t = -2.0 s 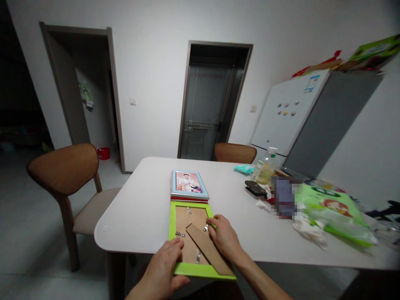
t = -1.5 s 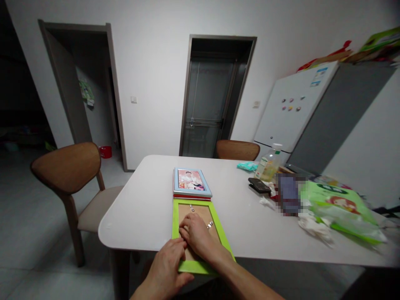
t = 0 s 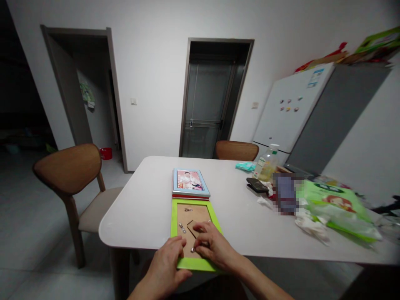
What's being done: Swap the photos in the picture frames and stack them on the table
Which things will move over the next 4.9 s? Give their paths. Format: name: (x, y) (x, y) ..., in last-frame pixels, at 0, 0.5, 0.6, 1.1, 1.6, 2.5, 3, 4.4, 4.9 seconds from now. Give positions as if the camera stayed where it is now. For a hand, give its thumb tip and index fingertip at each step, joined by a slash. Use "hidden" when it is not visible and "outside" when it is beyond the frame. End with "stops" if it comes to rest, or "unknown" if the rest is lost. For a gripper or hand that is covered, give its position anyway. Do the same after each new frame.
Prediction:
green picture frame: (196, 232) (197, 232) (197, 233) (199, 234) (204, 231) (202, 228) (209, 234) stops
brown backing board with stand: (196, 232) (197, 230) (196, 227) (158, 221) (151, 226) (146, 225) stops
photo of woman in green dress with cream backing sheet: hidden hidden hidden (199, 232) (204, 231) (180, 209) (175, 231) (199, 213) (209, 229)
left hand: (185, 274)/(187, 243) (184, 273)/(186, 239) (185, 262)/(182, 232) (147, 223)/(144, 215) (135, 228)/(136, 217) (179, 227)/(182, 210) (154, 247)/(156, 233) (191, 228)/(192, 218) (193, 266)/(198, 241)
right hand: (198, 249)/(194, 248) (204, 238)/(196, 225) (204, 234)/(197, 221) (208, 220)/(207, 210) (220, 222)/(219, 207) (212, 214)/(217, 201) (225, 223)/(224, 216) (209, 216)/(205, 211) (219, 223)/(207, 212)

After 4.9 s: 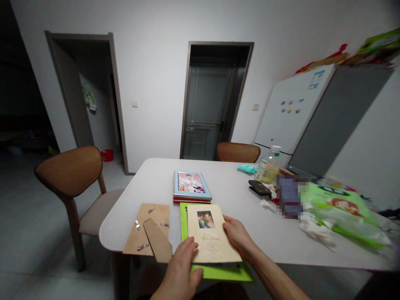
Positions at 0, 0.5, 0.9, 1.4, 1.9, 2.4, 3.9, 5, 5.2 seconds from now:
green picture frame: (209, 239) (210, 239) (207, 238) (206, 237) (207, 236) (207, 236) (200, 235) stops
brown backing board with stand: (148, 229) (148, 229) (148, 229) (148, 229) (149, 229) (193, 233) (200, 235) stops
left hand: (195, 271)/(200, 245) (199, 274)/(202, 250) (203, 287)/(205, 257) (207, 285)/(209, 259) (133, 257)/(139, 234) (182, 264)/(184, 247) (195, 279)/(194, 249) (192, 281)/(192, 261) (191, 279)/(192, 258)
right hand: (221, 227)/(209, 216) (226, 225)/(216, 219) (222, 226)/(217, 227) (219, 230)/(218, 228) (152, 253)/(157, 238) (212, 254)/(198, 237) (218, 233)/(213, 231) (209, 251)/(201, 250) (205, 264)/(196, 264)

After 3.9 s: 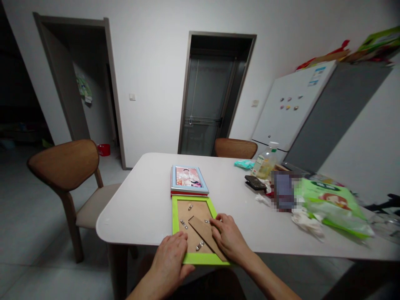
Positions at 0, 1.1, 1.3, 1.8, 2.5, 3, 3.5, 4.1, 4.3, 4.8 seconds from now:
left hand: (191, 268)/(190, 240) (188, 270)/(188, 251) (187, 269)/(188, 249) (186, 270)/(187, 246) (188, 268)/(189, 244) (187, 269)/(186, 242) (188, 270)/(187, 239) (186, 270)/(186, 237) (186, 271)/(186, 240) (203, 285)/(202, 248)
right hand: (214, 225)/(209, 224) (205, 242)/(198, 241) (201, 254)/(193, 254) (189, 227)/(184, 226) (181, 225)/(182, 234) (206, 221)/(204, 225) (212, 222)/(209, 226) (188, 206)/(188, 209) (188, 202)/(190, 204) (196, 198)/(198, 205)

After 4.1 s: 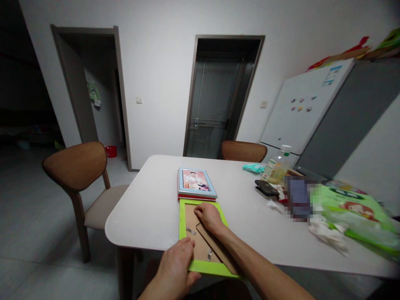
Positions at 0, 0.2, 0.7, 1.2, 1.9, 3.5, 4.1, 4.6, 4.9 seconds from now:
green picture frame: (206, 234) (206, 236) (208, 239) (210, 217) (201, 234) (252, 222) stops
brown backing board with stand: (205, 234) (205, 236) (208, 238) (206, 219) hidden hidden hidden hidden hidden
photo of woman in green dress with cream backing sheet: hidden hidden hidden hidden (200, 234) (251, 221) stops
light blue picture frame: (196, 182) (196, 182) (196, 182) (196, 182) (196, 182) (195, 179) (200, 198) (200, 231) (199, 232)
brown backing board with stand: hidden hidden hidden hidden hidden hidden (197, 200) (199, 231) (198, 232)
left hand: (196, 278)/(195, 243) (196, 280)/(195, 247) (214, 296)/(212, 256) (215, 253)/(212, 242) (187, 271)/(177, 234) unknown
right hand: (196, 210)/(195, 213) (196, 206)/(198, 208) (205, 202)/(206, 209) (213, 226)/(207, 220) (223, 235)/(218, 221) (201, 196)/(198, 191) (212, 202)/(205, 190) unknown

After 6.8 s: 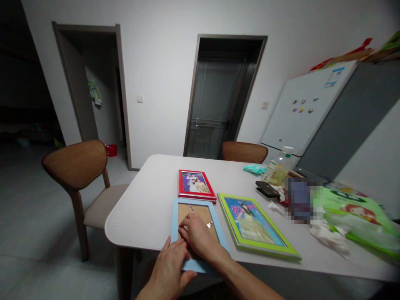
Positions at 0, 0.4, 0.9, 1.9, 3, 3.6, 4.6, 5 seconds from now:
light blue picture frame: (199, 233) (199, 233) (199, 234) (201, 235) (218, 232) (208, 232) (219, 269) (219, 269)
brown backing board with stand: (199, 231) (198, 232) (198, 233) (163, 217) (150, 223) stops
photo of man in white suit with backing sheets: hidden hidden hidden (202, 229) (194, 216) (187, 208) (192, 229) (198, 237)
left hand: (191, 274)/(193, 256) (191, 274)/(194, 248) (191, 275)/(195, 249) (151, 221)/(148, 212) (212, 241)/(216, 221) (184, 226)/(190, 210) (174, 221)/(179, 221) (185, 231)/(188, 227)
right hand: (181, 227)/(179, 230) (187, 217)/(186, 222) (193, 211)/(192, 207) (207, 219)/(205, 211) (218, 215)/(221, 194) (218, 222)/(220, 206) (206, 222)/(201, 204) (205, 223)/(196, 218)

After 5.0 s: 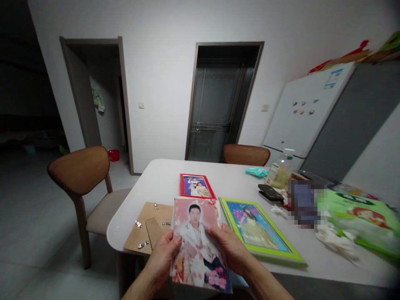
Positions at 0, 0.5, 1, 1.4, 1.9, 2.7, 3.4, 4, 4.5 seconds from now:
light blue picture frame: (220, 276) (220, 276) (220, 276) (205, 243) (204, 241) (203, 238) stops
brown backing board with stand: (150, 227) (150, 227) (150, 227) (150, 227) (150, 227) (150, 227) (171, 227) (206, 236) (207, 238)
photo of man in white suit with backing sheets: (199, 242) (206, 246) (211, 236) (210, 238) (205, 236) (202, 236) (204, 229) hidden hidden
left hand: (186, 237)/(189, 233) (196, 247)/(202, 244) (201, 250)/(199, 242) (198, 277)/(194, 245) (199, 288)/(200, 257) (194, 283)/(199, 260) (159, 250)/(165, 235) (201, 267)/(201, 253) (203, 283)/(199, 262)
right hand: (205, 228)/(197, 223) (222, 214)/(203, 218) (219, 216)/(210, 213) (215, 222)/(211, 212) (204, 221)/(209, 214) (195, 225)/(194, 218) (187, 251)/(177, 235) (224, 262)/(213, 250) (221, 230)/(216, 233)

